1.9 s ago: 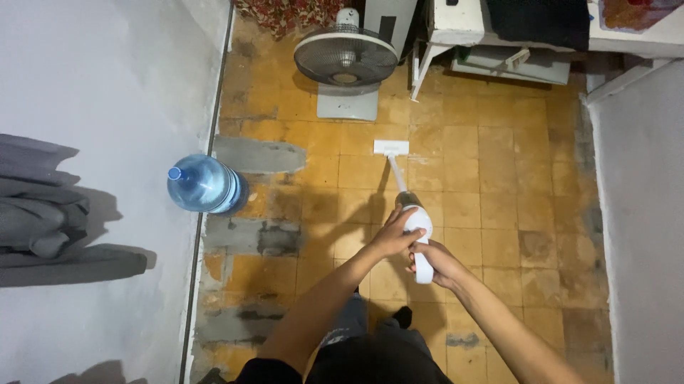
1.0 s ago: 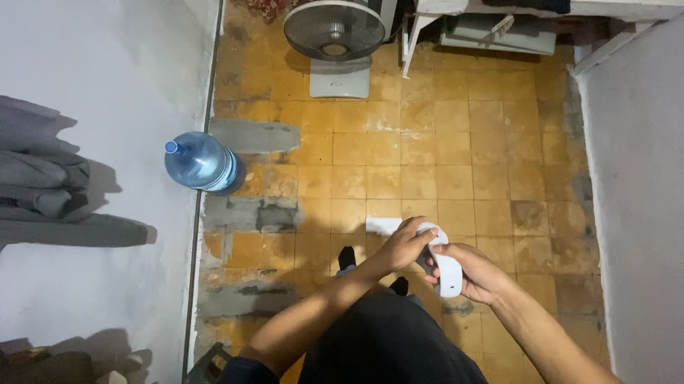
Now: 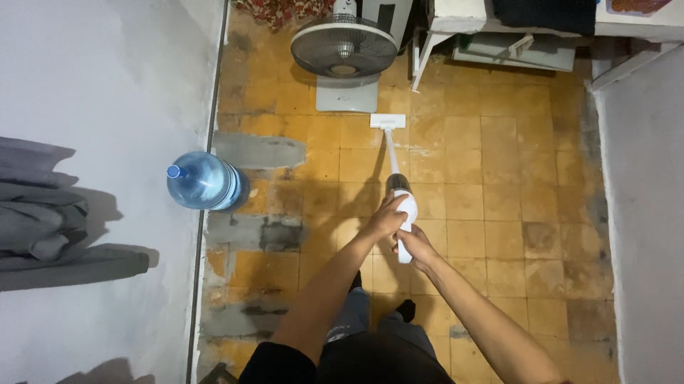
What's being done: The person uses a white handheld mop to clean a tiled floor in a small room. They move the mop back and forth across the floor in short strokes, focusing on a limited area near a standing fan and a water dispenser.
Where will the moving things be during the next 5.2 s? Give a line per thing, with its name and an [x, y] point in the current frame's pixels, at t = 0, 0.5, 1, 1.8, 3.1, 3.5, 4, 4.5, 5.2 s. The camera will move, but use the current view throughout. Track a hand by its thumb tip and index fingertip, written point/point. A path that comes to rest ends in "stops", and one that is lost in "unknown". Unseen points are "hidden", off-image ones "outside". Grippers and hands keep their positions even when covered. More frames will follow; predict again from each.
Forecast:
white handheld stick mop: [399, 186] [418, 226] [429, 282] [394, 208] [419, 317] [403, 368] [342, 310] [339, 207] [355, 227]
left hand: [406, 216]/[407, 196] [433, 241]/[430, 220] [442, 278]/[434, 266] [410, 231]/[406, 207] [447, 343]/[442, 314] outside/[420, 353] [358, 340]/[360, 311] [354, 235]/[353, 209] [366, 245]/[368, 226]
right hand: [393, 238]/[396, 230] [416, 262]/[416, 260] [430, 303]/[426, 311] [392, 252]/[393, 246] [429, 355]/[426, 357] outside [347, 365]/[351, 359] [332, 252]/[338, 244] [353, 274]/[356, 266]

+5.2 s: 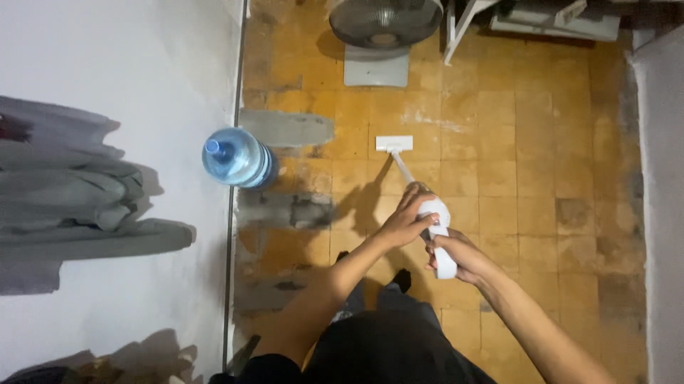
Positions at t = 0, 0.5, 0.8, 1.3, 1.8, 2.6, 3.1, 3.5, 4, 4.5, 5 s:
white handheld stick mop: [424, 198] [443, 289] [441, 292] [407, 199] [389, 146] [405, 271] [404, 263] [389, 200] [383, 153] [391, 222] [415, 347]
left hand: [439, 217]/[437, 197] [466, 305]/[462, 283] [463, 308]/[458, 284] [426, 219]/[426, 198] [402, 170]/[397, 151] [420, 286]/[418, 260] [419, 276]/[418, 253] [400, 217]/[398, 194] [393, 182]/[390, 162] [405, 257]/[402, 228] [439, 373]/[435, 342]
right hand: [426, 245]/[425, 238] [459, 333]/[458, 333] [458, 339]/[457, 336] [408, 244]/[409, 238] [384, 191]/[387, 184] [413, 313]/[412, 314] [412, 303]/[411, 303] [385, 240]/[389, 234] [376, 202]/[381, 194] [390, 274]/[394, 265] outside

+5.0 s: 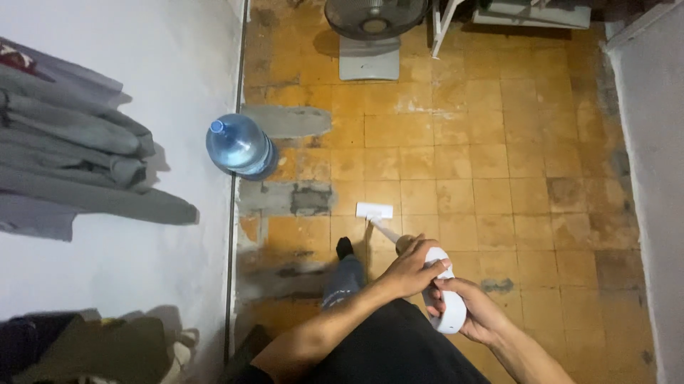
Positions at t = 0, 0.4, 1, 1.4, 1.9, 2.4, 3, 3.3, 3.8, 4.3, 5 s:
white handheld stick mop: [422, 250] [443, 282] [368, 190] [334, 130] [332, 134] [332, 192] [324, 169] [317, 139] [318, 108] [319, 158] [324, 205]
left hand: [445, 264]/[440, 248] [463, 293]/[453, 274] [386, 215]/[381, 197] [345, 163]/[345, 142] [346, 157]/[348, 141] [345, 200]/[348, 194] [339, 182]/[340, 171] [329, 157]/[332, 142] [327, 134]/[330, 118] [328, 171]/[334, 160] [335, 212]/[340, 204]
right hand: [435, 284]/[436, 290] [458, 321]/[461, 325] [373, 242]/[374, 236] [325, 175]/[331, 171] [329, 178]/[334, 176] [333, 223]/[332, 227] [323, 206]/[327, 203] [314, 182]/[319, 177] [312, 152]/[320, 148] [317, 200]/[323, 194] [322, 237]/[325, 239]

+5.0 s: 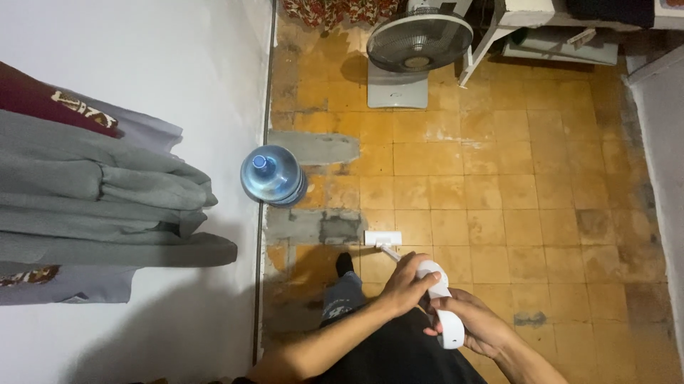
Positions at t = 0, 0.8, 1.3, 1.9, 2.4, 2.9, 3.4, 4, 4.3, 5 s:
white handheld stick mop: [422, 266] [380, 160] [385, 164] [405, 258] [402, 242] [418, 177] [443, 141] [469, 212] [486, 263] [481, 220]
left hand: [437, 274]/[431, 261] [390, 189]/[387, 169] [398, 189]/[394, 168] [418, 269]/[411, 251] [412, 258]/[413, 239] [419, 201]/[418, 182] [458, 166]/[445, 150] [484, 237]/[474, 217] [504, 277]/[488, 259] [494, 240]/[484, 220]
right hand: [431, 304]/[430, 304] [374, 202]/[380, 199] [381, 209]/[385, 207] [411, 293]/[408, 295] [398, 280]/[397, 276] [403, 220]/[406, 217] [447, 185]/[448, 182] [475, 267]/[470, 257] [501, 309]/[492, 303] [489, 269]/[482, 257]

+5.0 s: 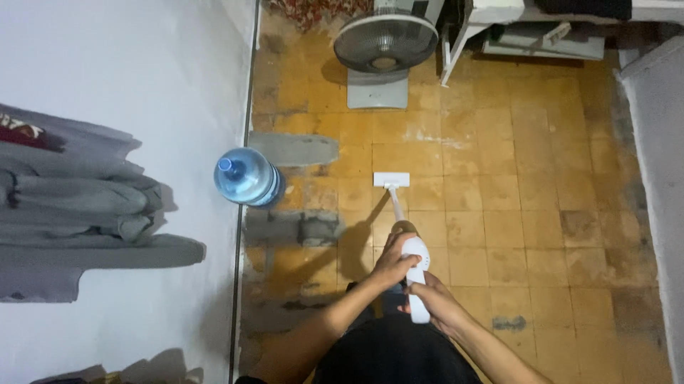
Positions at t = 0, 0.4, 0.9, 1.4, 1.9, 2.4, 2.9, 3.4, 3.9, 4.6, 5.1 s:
white handheld stick mop: [407, 237] [404, 178] [415, 214] [429, 300] [430, 278] [408, 197] [407, 206] [420, 296] [422, 286] [428, 164] [446, 173]
left hand: [418, 259]/[415, 235] [417, 210]/[406, 187] [433, 246]/[421, 219] [446, 313]/[434, 287] [444, 297]/[442, 276] [417, 227]/[415, 207] [419, 238]/[416, 214] [430, 310]/[431, 292] [431, 305]/[432, 283] [446, 188]/[431, 166] [460, 199]/[436, 181]
right hand: [406, 291]/[404, 277] [399, 230]/[403, 222] [412, 273]/[412, 263] [442, 350]/[439, 342] [437, 329]/[436, 322] [404, 249]/[404, 238] [402, 262]/[403, 251] [425, 339]/[422, 336] [424, 336]/[425, 328] [417, 200]/[417, 200] [443, 223]/[442, 216]

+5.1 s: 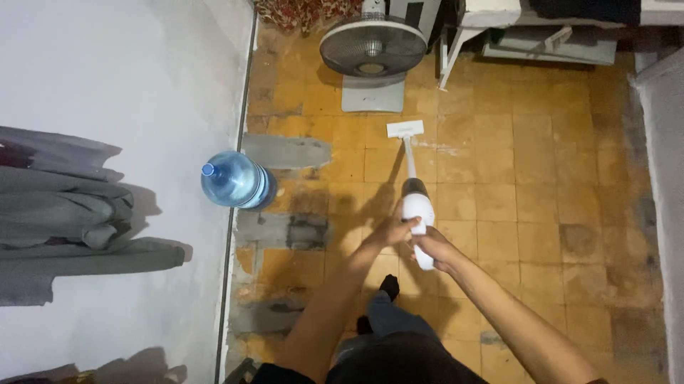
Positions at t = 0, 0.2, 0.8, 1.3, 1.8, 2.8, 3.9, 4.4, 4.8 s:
white handheld stick mop: [415, 191] [423, 226] [448, 363] [466, 321] [454, 231] [467, 335] [444, 221] [456, 248] [474, 328]
left hand: [427, 220]/[408, 198] [438, 260]/[416, 234] outside/[446, 347] [475, 351]/[468, 314] [469, 259]/[454, 232] [483, 351]/[470, 322] [458, 254]/[446, 224] [476, 287]/[460, 251] [494, 352]/[480, 318]
right hand: [408, 243]/[409, 236] [424, 290]/[426, 276] outside [463, 376]/[463, 368] [448, 285]/[450, 274] outside/[466, 382] [435, 270]/[435, 264] [453, 308]/[451, 298] [481, 383]/[479, 378]

